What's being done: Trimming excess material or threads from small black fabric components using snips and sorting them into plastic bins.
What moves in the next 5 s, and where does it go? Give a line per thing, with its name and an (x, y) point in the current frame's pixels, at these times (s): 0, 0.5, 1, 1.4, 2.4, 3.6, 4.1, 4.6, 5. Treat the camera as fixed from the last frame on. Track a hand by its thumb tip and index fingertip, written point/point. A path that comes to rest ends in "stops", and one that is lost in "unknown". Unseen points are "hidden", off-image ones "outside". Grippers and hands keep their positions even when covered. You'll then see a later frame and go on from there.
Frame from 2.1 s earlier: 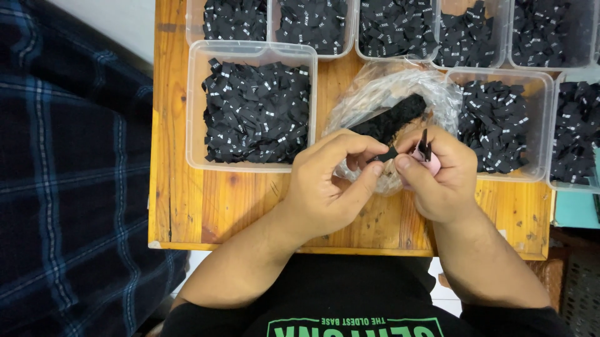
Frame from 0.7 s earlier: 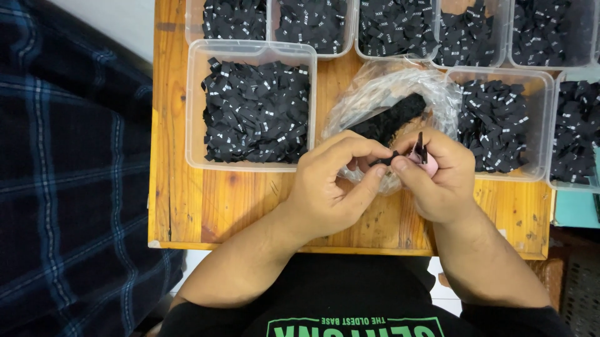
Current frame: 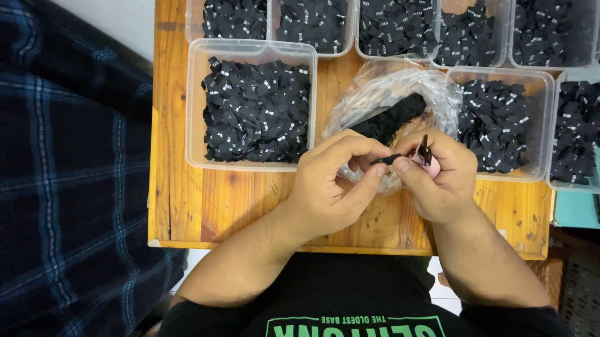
left hand: (383, 165)/(388, 154) (384, 166)/(390, 147) (390, 170)/(392, 149) (390, 171)/(390, 167) stops

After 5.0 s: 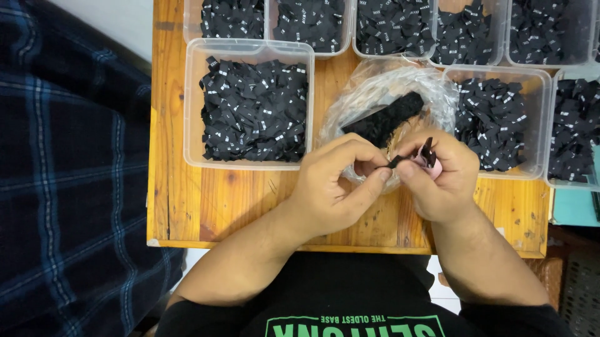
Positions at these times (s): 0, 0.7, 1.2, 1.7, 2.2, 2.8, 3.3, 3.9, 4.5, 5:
pink thread snips: (428, 161) (430, 163) (427, 165) (430, 164) (429, 151) (437, 150) (471, 14) (450, 106) (407, 141) (397, 141)
small black fabric label: (394, 163) (392, 161) (388, 163) (349, 127) (373, 131) (397, 141) hidden hidden hidden hidden
left hand: (387, 169)/(387, 167) (363, 150)/(365, 148) (379, 162)/(379, 158) (340, 135)/(336, 134) (360, 143)/(351, 138) (361, 149)/(361, 134) (274, 124)/(278, 100) (268, 112)/(286, 92) (296, 123)/(295, 90) (279, 117)/(295, 89)
right hand: (402, 161)/(398, 155) (400, 158)/(400, 157) (398, 160)/(397, 159) (403, 159)/(401, 158) (403, 149)/(396, 138) (409, 142)/(410, 144) (454, 21)/(450, 33) (416, 96)/(417, 73) (377, 134)/(373, 116) (367, 137)/(360, 119)

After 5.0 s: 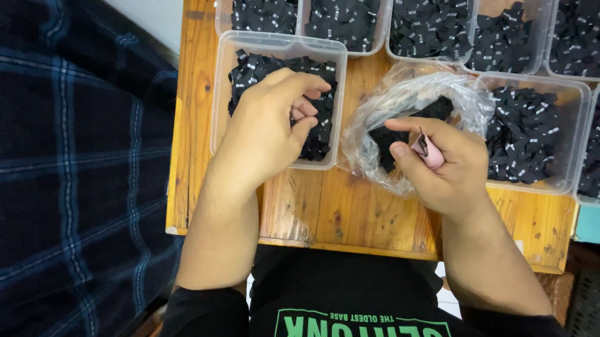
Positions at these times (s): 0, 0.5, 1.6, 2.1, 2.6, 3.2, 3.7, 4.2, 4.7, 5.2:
pink thread snips: (427, 150) (426, 143) (448, 145) (482, 157) (484, 158) (491, 150) (491, 143) (494, 143) (497, 147) (458, 134)
small black fabric label: hidden (332, 115) (402, 139) (442, 143) (448, 142) (459, 137) (455, 129) (451, 128) (464, 130) (433, 122)
left hand: (308, 118)/(327, 90) (315, 108)/(323, 104) (401, 147)/(390, 132) (433, 150)/(455, 126) (453, 135)/(471, 114) (457, 135)/(475, 111) (457, 135)/(465, 123) (449, 130)/(465, 123) (465, 131)/(466, 137) (429, 122)/(422, 133)
right hand: (396, 143)/(391, 124) (398, 138)/(392, 124) (418, 136)/(410, 121) (454, 148)/(447, 127) (456, 138)/(455, 135) (459, 135)/(452, 138) (462, 130)/(453, 133) (465, 129)/(457, 130) (469, 131)/(458, 138) (468, 143)/(429, 121)

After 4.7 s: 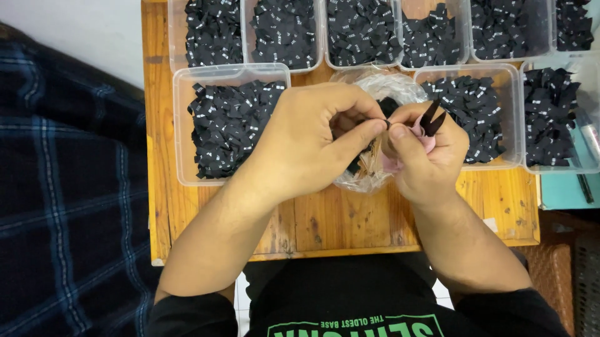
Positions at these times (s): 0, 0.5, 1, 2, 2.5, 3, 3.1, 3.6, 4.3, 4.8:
pink thread snips: (424, 133) (385, 127) (375, 148) (374, 150) (375, 148) (373, 133) (369, 134) (374, 137) (373, 138) (367, 134)
small black fabric label: (387, 123) (352, 120) (351, 140) (351, 146) (351, 143) (332, 118) (332, 119) (345, 123) stops
left hand: (379, 123)/(382, 129) (347, 121)/(346, 131) (345, 138)/(346, 145) (345, 142)/(344, 149) (343, 140)/(342, 146) (337, 120)/(344, 109) (338, 120)/(343, 113) (348, 127)/(350, 116) (349, 127)/(351, 116) (344, 125)/(347, 118)
right hand: (397, 123)/(391, 131) (390, 134)/(363, 120) (366, 155)/(361, 144) (360, 157)/(359, 149) (365, 150)/(364, 154) (371, 139)/(358, 135) (366, 141)/(353, 135) (363, 139)/(355, 134) (363, 140)/(357, 131) (361, 136)/(355, 141)

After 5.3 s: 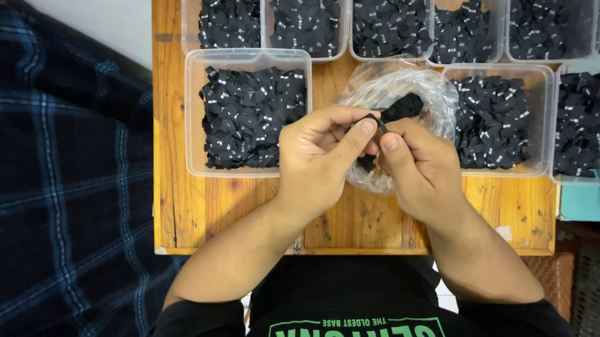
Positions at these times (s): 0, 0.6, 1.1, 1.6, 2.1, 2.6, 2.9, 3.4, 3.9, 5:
pink thread snips: (386, 132) (407, 135) (436, 140) (439, 143) (438, 143) (395, 141) (398, 145) stops
small black fabric label: (372, 119) (396, 155) (398, 132) (396, 131) (393, 134) (381, 130) (377, 136) stops
left hand: (371, 125)/(375, 117) (389, 151)/(406, 147) (376, 145)/(398, 112) (389, 146)/(393, 126) (391, 144)/(393, 128) (370, 130)/(374, 131) (368, 132)/(373, 134) (369, 132)/(372, 136) (371, 135)/(375, 136) (371, 137)/(375, 140)
right hand: (390, 139)/(376, 153) (400, 131)/(377, 152) (407, 135)/(406, 138) (409, 133)/(407, 132) (403, 132)/(404, 134) (396, 149)/(384, 131) (395, 147)/(384, 138) (388, 150)/(383, 141) (388, 148)/(381, 142) (388, 148)/(381, 146)

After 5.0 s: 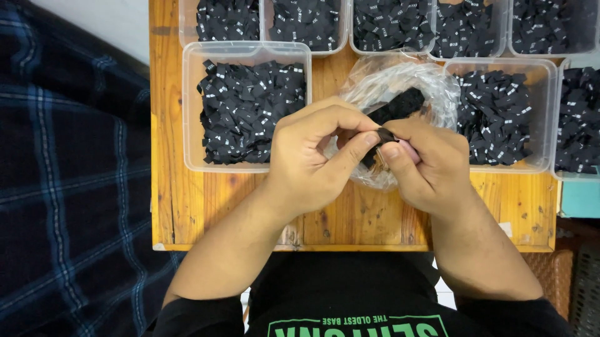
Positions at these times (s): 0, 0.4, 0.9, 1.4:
pink thread snips: (400, 143) (401, 144) (404, 141) (418, 122)
small black fabric label: (381, 134) (380, 134) (381, 133) (374, 122)
left hand: (373, 131)/(376, 134) (374, 134)/(375, 134) (375, 134)/(378, 133) (360, 117)/(379, 103)
right hand: (390, 143)/(382, 141) (389, 143)/(383, 149) (397, 141)/(387, 138) (419, 124)/(400, 117)

